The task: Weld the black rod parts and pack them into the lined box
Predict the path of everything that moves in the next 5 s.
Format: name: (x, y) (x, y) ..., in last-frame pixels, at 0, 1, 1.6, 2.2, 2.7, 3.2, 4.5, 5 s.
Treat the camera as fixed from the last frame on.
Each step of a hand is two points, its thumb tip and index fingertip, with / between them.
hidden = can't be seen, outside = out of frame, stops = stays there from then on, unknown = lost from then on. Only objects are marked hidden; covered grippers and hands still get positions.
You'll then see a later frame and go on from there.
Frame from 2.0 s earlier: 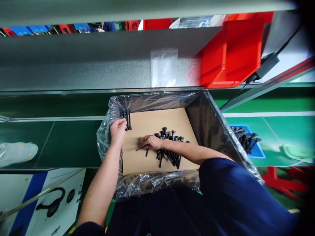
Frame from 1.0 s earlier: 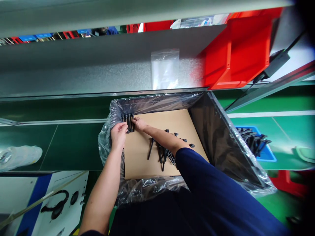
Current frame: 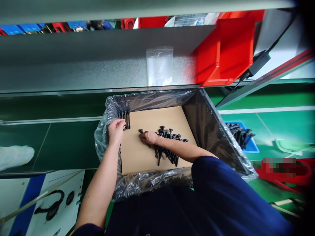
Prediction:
black plastic rod: (144, 135) (131, 120) (132, 119) (132, 119) (132, 119) (132, 119) hidden hidden
bunch of black rods: hidden hidden hidden (178, 150) (192, 149) (166, 133) hidden (121, 119)
left hand: (125, 121)/(125, 120) (125, 121)/(124, 120) (126, 120)/(125, 120) (139, 128)/(138, 127) (142, 133)/(141, 132) (175, 138)/(170, 138) unknown
right hand: (143, 139)/(144, 139) (132, 123)/(132, 123) (146, 119)/(145, 117) (177, 141)/(182, 143) (178, 136)/(183, 136) (162, 125)/(162, 122) (135, 116)/(136, 116) (132, 117)/(133, 116)

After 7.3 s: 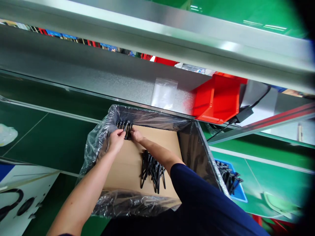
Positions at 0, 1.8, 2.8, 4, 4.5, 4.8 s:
bunch of black rods: (145, 168) (147, 168) (144, 170) (136, 149) (123, 141) (122, 140)
black plastic rod: hidden hidden hidden (156, 162) (139, 132) (136, 131)
left hand: (125, 132)/(124, 130) (129, 138)/(129, 137) unknown
right hand: (131, 132)/(129, 134) (149, 174)/(139, 170) (142, 164)/(138, 164) (148, 149)/(143, 146) (138, 134)/(139, 135) (134, 133)/(136, 133)

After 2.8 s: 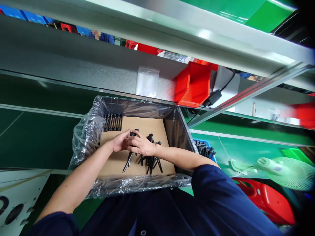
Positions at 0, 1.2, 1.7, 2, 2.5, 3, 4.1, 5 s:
bunch of black rods: (131, 151) (123, 135) (110, 130) (110, 130) (111, 130) hidden (114, 131) (116, 135)
black plastic rod: hidden (143, 145) (127, 123) (125, 122) (124, 122) (123, 122) (123, 122) hidden
black plastic rod: hidden hidden hidden hidden hidden (117, 133) (126, 123) (125, 120)
right hand: (131, 149)/(127, 150) (135, 135)/(130, 133) (127, 125)/(128, 126) (123, 125)/(125, 124) (123, 123)/(124, 124) (115, 132)/(117, 130) (124, 124)/(126, 123) (122, 124)/(124, 126)

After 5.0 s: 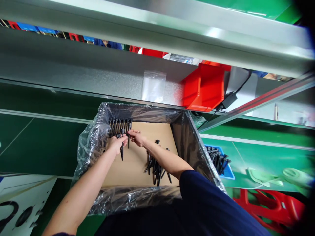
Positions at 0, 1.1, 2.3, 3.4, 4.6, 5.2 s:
bunch of black rods: (122, 144) (121, 141) (120, 145) (126, 142) (137, 128) (137, 128)
black plastic rod: (128, 139) (133, 129) (132, 126) (132, 126) hidden hidden
black plastic rod: hidden (124, 143) (133, 138) (135, 127) (135, 127) hidden
bunch of black rods: hidden hidden hidden hidden (153, 157) (162, 155)
right hand: (128, 131)/(130, 133) (134, 133)/(132, 133) (130, 134)/(133, 133) (125, 140)/(129, 143) unknown

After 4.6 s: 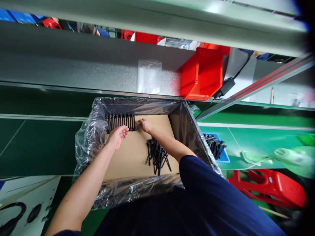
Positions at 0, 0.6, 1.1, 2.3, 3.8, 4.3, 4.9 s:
bunch of black rods: (152, 151) (161, 148) (167, 151) (129, 144) (127, 146) (125, 142) (129, 142)
left hand: (124, 126)/(126, 128) (127, 128)/(128, 128) (139, 140)/(138, 139) (132, 133)/(130, 134) (131, 134)/(129, 135) (130, 133)/(127, 132) (132, 134)/(129, 133)

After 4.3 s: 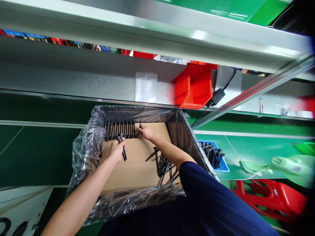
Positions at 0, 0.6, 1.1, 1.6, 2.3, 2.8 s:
black plastic rod: hidden (127, 149) (129, 149) (134, 143) (138, 130) (138, 128)
right hand: (140, 131)/(138, 132) (139, 132)/(136, 132) (137, 132)/(135, 131) (132, 139)/(134, 141) (137, 129)/(137, 130) (135, 134)/(134, 137)

